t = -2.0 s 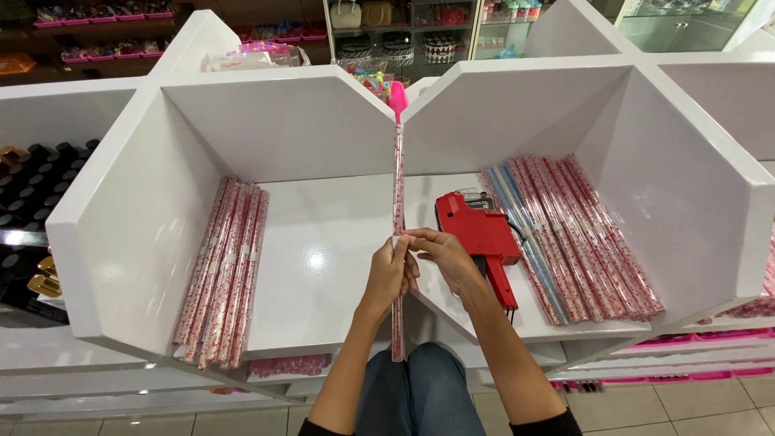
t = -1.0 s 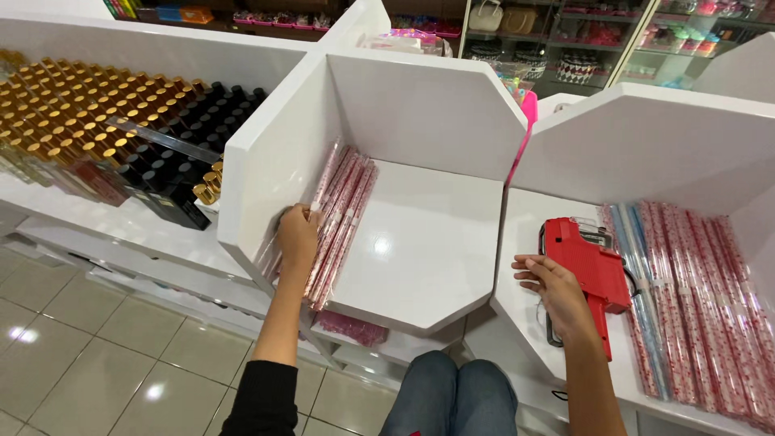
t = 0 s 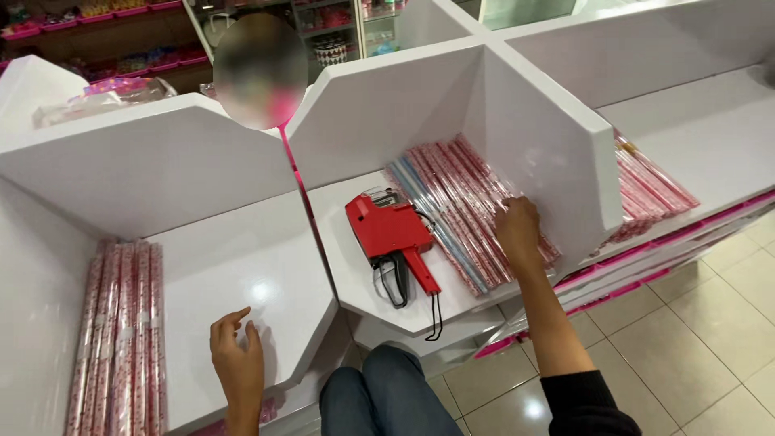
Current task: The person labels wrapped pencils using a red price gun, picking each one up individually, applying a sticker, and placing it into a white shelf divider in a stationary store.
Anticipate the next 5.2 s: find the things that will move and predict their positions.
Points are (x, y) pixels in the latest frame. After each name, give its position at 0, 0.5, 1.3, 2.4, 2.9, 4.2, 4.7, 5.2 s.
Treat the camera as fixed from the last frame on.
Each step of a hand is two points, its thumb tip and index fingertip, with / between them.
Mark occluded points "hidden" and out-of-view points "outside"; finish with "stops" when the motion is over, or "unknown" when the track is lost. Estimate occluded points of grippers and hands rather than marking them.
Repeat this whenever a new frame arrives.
pink patterned wrapped roll: hidden (505, 210) (327, 249) (291, 280) (296, 274) (280, 256) (284, 260) (304, 255)
left hand: (247, 327)/(248, 312) (243, 334)/(243, 317) (326, 252)/(331, 240) (288, 276)/(298, 267) (293, 270)/(302, 261) (306, 249)/(289, 242) (314, 258)/(296, 248) (331, 256)/(317, 245)
right hand: (505, 205)/(506, 202) (492, 217)/(499, 224) (357, 273)/(352, 277) (389, 272)/(389, 258) (397, 256)/(388, 271) (401, 270)/(396, 277) (404, 262)/(431, 272) (343, 249)/(342, 248)

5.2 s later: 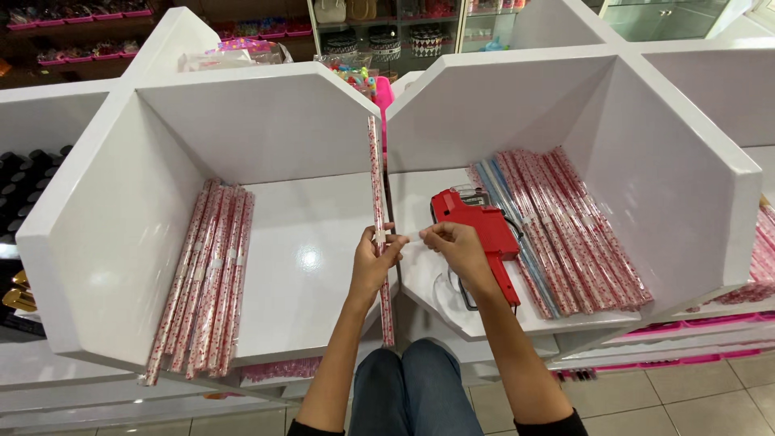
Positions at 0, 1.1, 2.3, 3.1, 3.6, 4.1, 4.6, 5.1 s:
pink patterned wrapped roll: (380, 233) (396, 230) (361, 236) (179, 278) hidden hidden hidden hidden
left hand: (406, 239)/(394, 226) (394, 234)/(402, 224) (360, 238)/(358, 240) (202, 273)/(184, 271) (263, 269)/(251, 256) (302, 276)/(297, 259) (305, 279)/(300, 261) (308, 281)/(303, 265)
right hand: (420, 236)/(418, 234) (399, 237)/(401, 239) (399, 246)/(394, 238) (460, 235)/(452, 230) (580, 232)/(577, 228) (585, 243)/(586, 241) (560, 244)/(581, 253) (558, 249)/(575, 247)

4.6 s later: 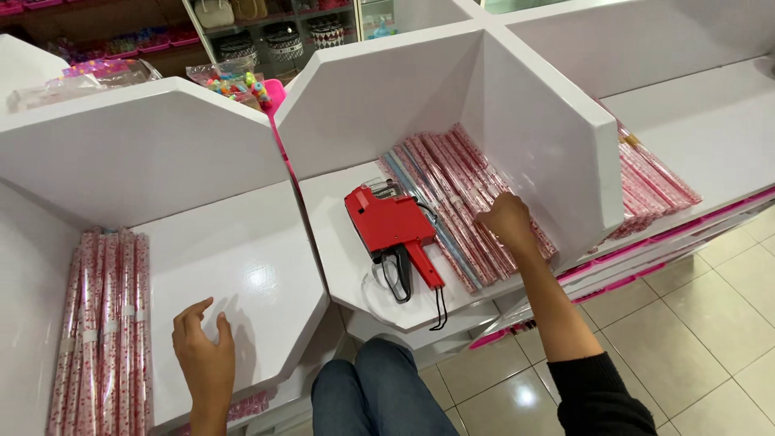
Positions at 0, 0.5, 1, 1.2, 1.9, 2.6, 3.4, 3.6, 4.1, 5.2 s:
red price gun: (391, 224) (391, 224) (391, 224) (391, 224) (392, 223) (397, 219) (373, 250) (378, 248) (377, 249) (403, 220)
pink patterned wrapped roll: (496, 203) (493, 200) (463, 192) (365, 243) (295, 272) (287, 269) (280, 246) (281, 246) (278, 246) (290, 253)
left hand: (220, 319)/(210, 301) (223, 321)/(214, 305) (264, 295)/(257, 280) (336, 259)/(337, 242) (285, 266)/(298, 249) (280, 259)/(301, 250) (298, 233)/(306, 238) (301, 237)/(306, 241) (299, 237)/(304, 242) (308, 250)/(318, 251)
right hand: (475, 218)/(495, 222) (474, 223)/(489, 218) (458, 206)/(459, 217) (376, 250)/(371, 261) (401, 253)/(419, 262) (410, 271)/(392, 254) (379, 293)/(379, 283) (380, 292)/(382, 281) (380, 290)/(384, 282) (356, 241)/(363, 243)

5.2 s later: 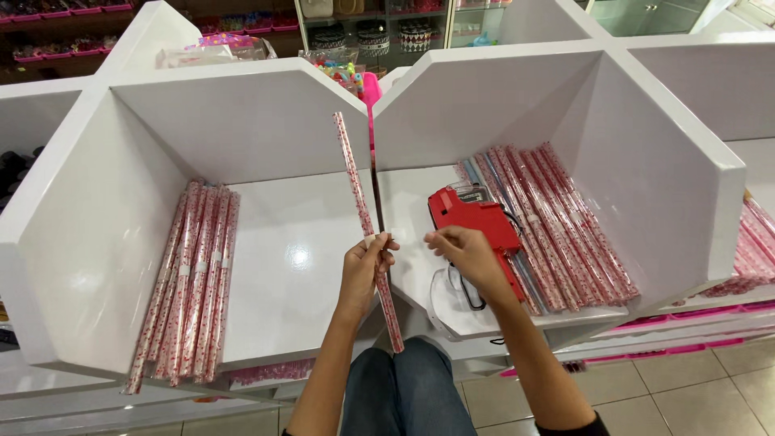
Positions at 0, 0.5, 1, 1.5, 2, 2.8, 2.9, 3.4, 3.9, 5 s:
pink patterned wrapped roll: (368, 234) (376, 243) (386, 238) (386, 238) (385, 233) (385, 233) (384, 233) (194, 261) (162, 281) hidden
left hand: (385, 235)/(393, 237) (371, 238)/(391, 233) (378, 239)/(391, 231) (383, 235)/(393, 231) (380, 236)/(391, 227) (388, 241)/(381, 245) (383, 242)/(381, 246) (206, 264)/(192, 266) (178, 277)/(162, 274) (262, 292)/(259, 278)
right hand: (433, 236)/(436, 240) (406, 231)/(406, 233) (395, 238)/(394, 242) (393, 238)/(393, 241) (387, 238)/(390, 235) (386, 240)/(381, 236) (384, 243)/(378, 239) (438, 242)/(428, 236) (512, 225)/(502, 223) (553, 243)/(566, 249)

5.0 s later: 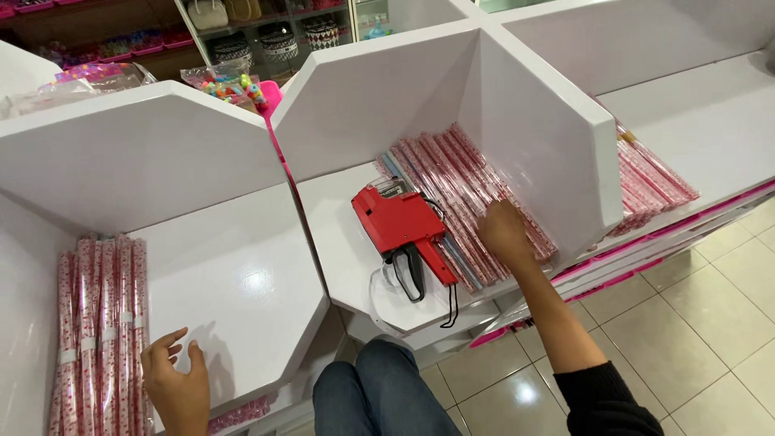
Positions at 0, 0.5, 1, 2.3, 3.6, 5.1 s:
red price gun: (400, 223) (400, 223) (401, 224) (379, 250) (389, 224) (388, 223)
pink patterned wrapped roll: (490, 206) (324, 237) (302, 263) (279, 266) (270, 262) (296, 265)
left hand: (191, 346)/(183, 332) (314, 273)/(313, 253) (305, 273)/(307, 260) (298, 259)/(305, 256) (298, 261)/(303, 264) (291, 259)/(314, 258)
right hand: (478, 221)/(491, 224) (366, 268)/(360, 274) (407, 259)/(438, 255) (381, 292)/(390, 300) (385, 253)/(410, 255) (291, 233)/(311, 201)

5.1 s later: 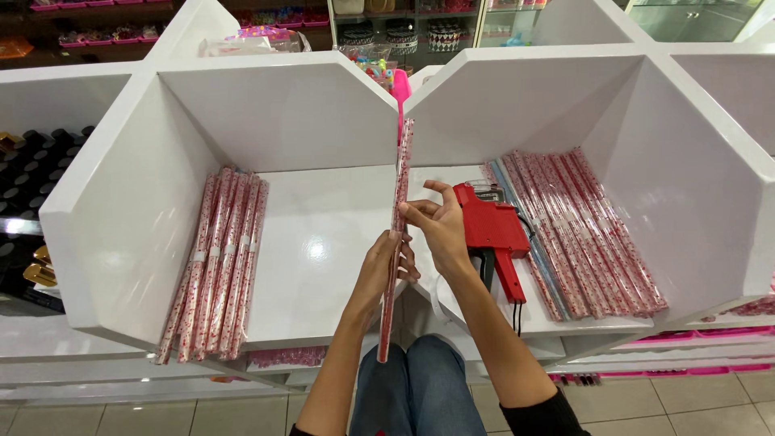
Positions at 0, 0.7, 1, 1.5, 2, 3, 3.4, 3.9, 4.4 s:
pink patterned wrapped roll: (396, 236) (392, 233) (397, 229) (397, 227) (396, 225) (368, 228) (215, 245) (188, 254) (194, 256)
left hand: (395, 229)/(412, 235) (385, 242)/(398, 245) (389, 237)/(396, 241) (392, 229)/(397, 238) (403, 229)/(406, 240) (371, 228)/(384, 243) (234, 246)/(234, 251) (196, 257)/(183, 249) (220, 254)/(197, 248)
right hand: (401, 206)/(424, 183) (421, 206)/(427, 202) (403, 232)/(405, 235) (399, 230)/(402, 232) (397, 229)/(399, 229) (387, 233)/(380, 235) (437, 235)/(420, 234) (479, 226)/(460, 230) (484, 226)/(466, 231)

